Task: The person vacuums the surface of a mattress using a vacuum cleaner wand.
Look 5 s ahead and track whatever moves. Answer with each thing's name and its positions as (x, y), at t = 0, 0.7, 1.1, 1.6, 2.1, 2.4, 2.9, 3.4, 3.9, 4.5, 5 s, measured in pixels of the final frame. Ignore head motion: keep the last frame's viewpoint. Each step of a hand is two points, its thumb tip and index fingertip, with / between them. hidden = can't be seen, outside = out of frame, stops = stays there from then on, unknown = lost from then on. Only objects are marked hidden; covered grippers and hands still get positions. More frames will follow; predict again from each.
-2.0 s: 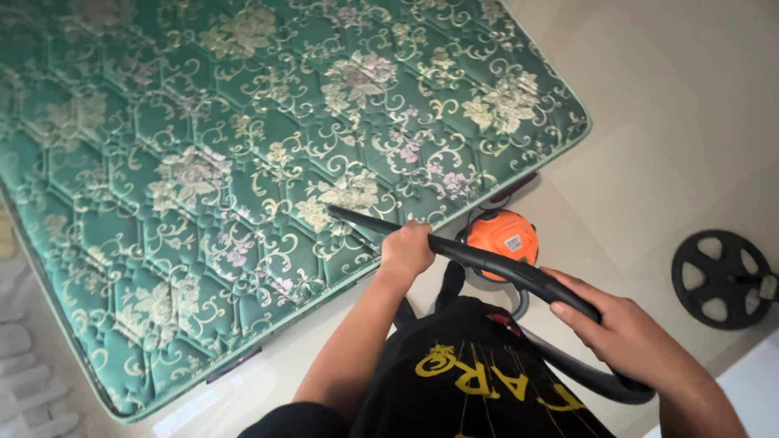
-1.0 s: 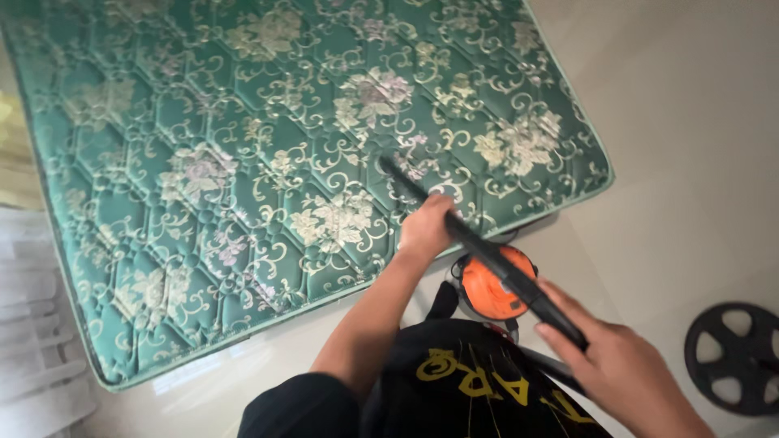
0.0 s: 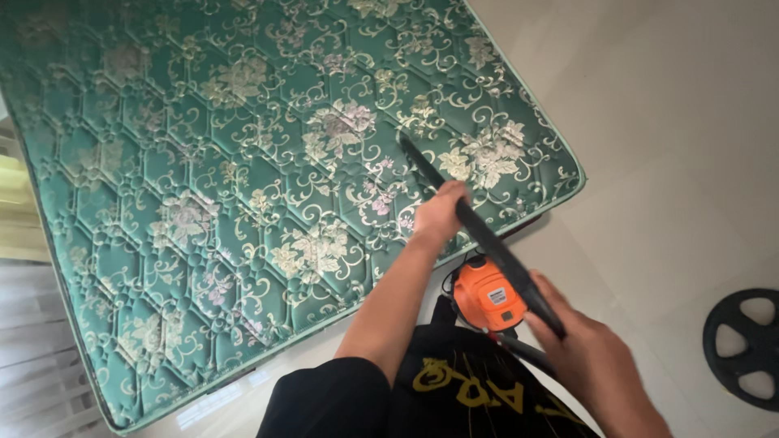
black vacuum wand with hose: (481, 232) (395, 266) (399, 232) (353, 226) (296, 245) (341, 217) (328, 236) (341, 253) (404, 234) (403, 278) (485, 253)
left hand: (463, 212)/(466, 202) (368, 257)/(368, 249) (386, 217)/(389, 205) (352, 206)/(352, 196) (290, 236)/(293, 228) (345, 199)/(345, 187) (328, 214)/(328, 204) (331, 238)/(332, 230) (398, 216)/(398, 205) (377, 259)/(378, 252) (461, 230)/(464, 219)
right hand: (528, 319)/(536, 270) (448, 309)/(448, 269) (435, 301)/(450, 260) (371, 303)/(385, 256) (317, 294)/(329, 254) (344, 289)/(367, 252) (343, 322)/(362, 278) (372, 314)/(384, 270) (432, 312)/(449, 271) (461, 336)/(462, 294) (541, 332)/(558, 296)

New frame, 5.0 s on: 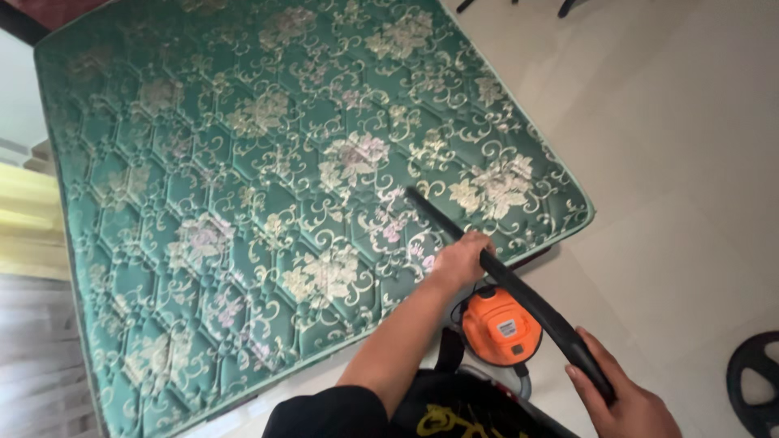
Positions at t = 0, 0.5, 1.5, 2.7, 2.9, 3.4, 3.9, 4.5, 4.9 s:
black vacuum wand with hose: (511, 285) (432, 312) (417, 256) (382, 228) (359, 232) (401, 209) (404, 180) (415, 165) (451, 126)
left hand: (487, 261)/(490, 251) (406, 298)/(404, 289) (410, 235)/(411, 224) (382, 211)/(384, 202) (355, 226)/(356, 216) (397, 201)/(396, 191) (398, 172)/(398, 159) (397, 169)/(399, 158) (442, 124)/(443, 111)
right hand: (570, 369)/(587, 333) (496, 370)/(493, 326) (439, 330)/(455, 285) (387, 295)/(405, 255) (375, 283)/(387, 251) (426, 279)/(447, 250) (420, 229)/(436, 188) (458, 195)/(468, 165) (474, 165)/(489, 133)

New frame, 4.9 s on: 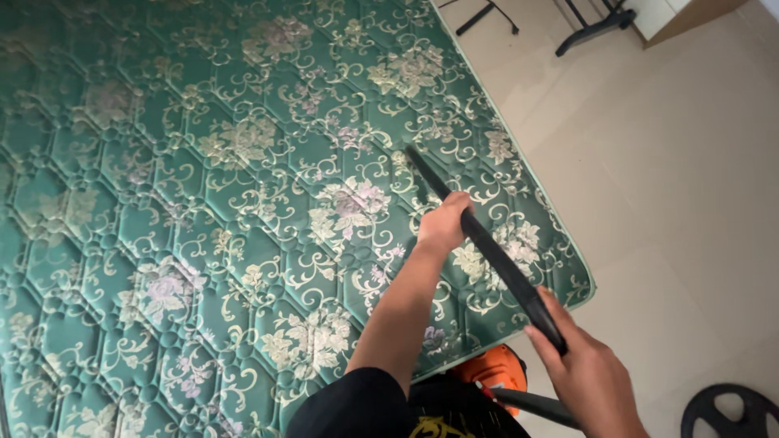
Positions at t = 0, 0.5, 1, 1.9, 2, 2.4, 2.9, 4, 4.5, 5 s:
black vacuum wand with hose: (487, 247) (476, 255) (540, 235) (525, 209) (541, 207) (525, 227) (575, 244) (546, 293) (502, 327) (513, 359)
left hand: (468, 223)/(470, 211) (447, 236)/(447, 225) (519, 214)/(523, 204) (502, 190)/(504, 176) (519, 191)/(524, 178) (506, 211)/(508, 196) (559, 217)/(565, 207) (527, 258)/(528, 249) (482, 288)/(480, 280) (496, 315)/(500, 307)
right hand: (526, 330)/(544, 288) (543, 330)/(549, 286) (578, 322)/(600, 285) (563, 278)/(585, 248) (575, 285)/(597, 254) (570, 311)/(584, 272) (596, 329)/(622, 304) (581, 386)/(606, 358) (537, 431)/(557, 390) outside/(566, 437)

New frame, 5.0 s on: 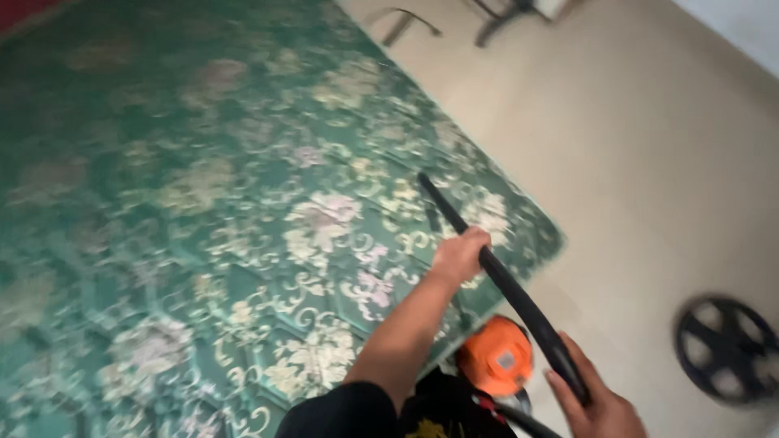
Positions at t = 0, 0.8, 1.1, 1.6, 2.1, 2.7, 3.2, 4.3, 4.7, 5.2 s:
black vacuum wand with hose: (508, 286) (494, 266) (559, 263) (521, 247) (564, 287) (500, 314) (540, 357) (579, 407) (546, 354) (599, 424)
left hand: (485, 255)/(487, 247) (468, 241)/(468, 229) (536, 238)/(542, 221) (491, 227)/(495, 212) (537, 259)/(546, 248) (477, 281)/(481, 273) (521, 319)/(526, 311) (560, 359)/(568, 352) (521, 313)/(527, 306) (580, 375)/(589, 374)
right hand: (548, 373)/(567, 334) (549, 349)/(553, 308) (595, 347)/(620, 317) (580, 322)/(585, 287) (600, 381)/(623, 356) (547, 419)/(556, 367) outside outside outside/(607, 437) outside

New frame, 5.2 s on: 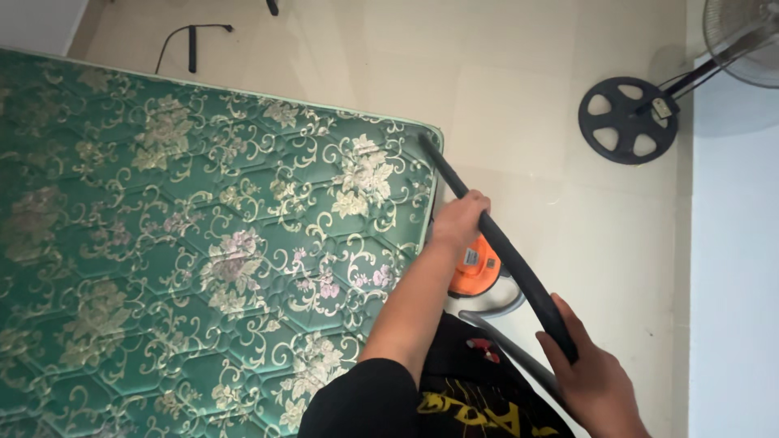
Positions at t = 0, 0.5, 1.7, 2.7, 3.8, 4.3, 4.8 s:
black vacuum wand with hose: (502, 246) (453, 286) (501, 304) (508, 333) (473, 319) (513, 293) (452, 353)
left hand: (480, 220)/(484, 214) (429, 259)/(426, 252) (466, 283)/(463, 275) (465, 321)/(459, 308) (437, 307)/(429, 302) (477, 265)/(477, 260) (420, 338)/(413, 330)
right hand: (543, 339)/(560, 301) (515, 375)/(515, 324) (606, 380)/(587, 329) (625, 388)/(596, 341) (574, 369)/(546, 326) (609, 377)/(599, 329) (556, 401)/(528, 359)

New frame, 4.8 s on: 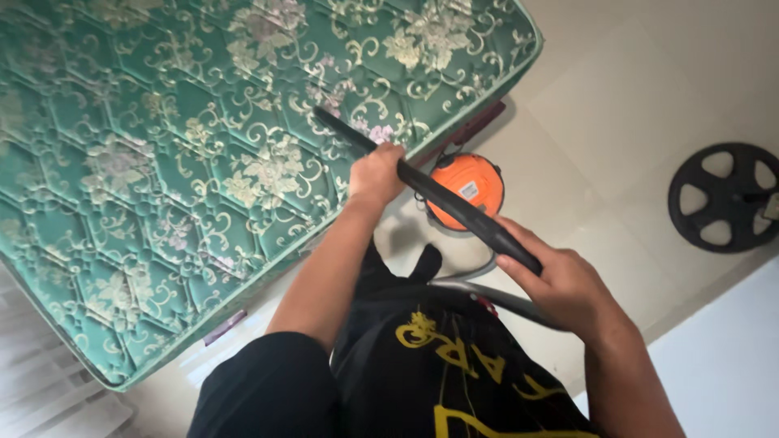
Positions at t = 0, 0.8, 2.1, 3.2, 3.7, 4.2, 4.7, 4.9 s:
black vacuum wand with hose: (428, 189) (393, 192) (222, 199) (216, 129) (170, 147) (217, 82) (200, 120) (188, 112)
left hand: (405, 173)/(404, 162) (375, 175)/(370, 162) (226, 195)/(223, 186) (236, 116)/(235, 107) (184, 154)/(182, 146) (227, 82)/(219, 68) (213, 141)/(211, 137) (196, 127)/(190, 118)
right hand: (498, 260)/(499, 220) (450, 256)/(455, 214) (244, 241)/(250, 200) (202, 186)/(207, 142) (172, 161)/(166, 125) (234, 117)/(236, 76) (209, 100)/(199, 77) (200, 108)/(190, 80)

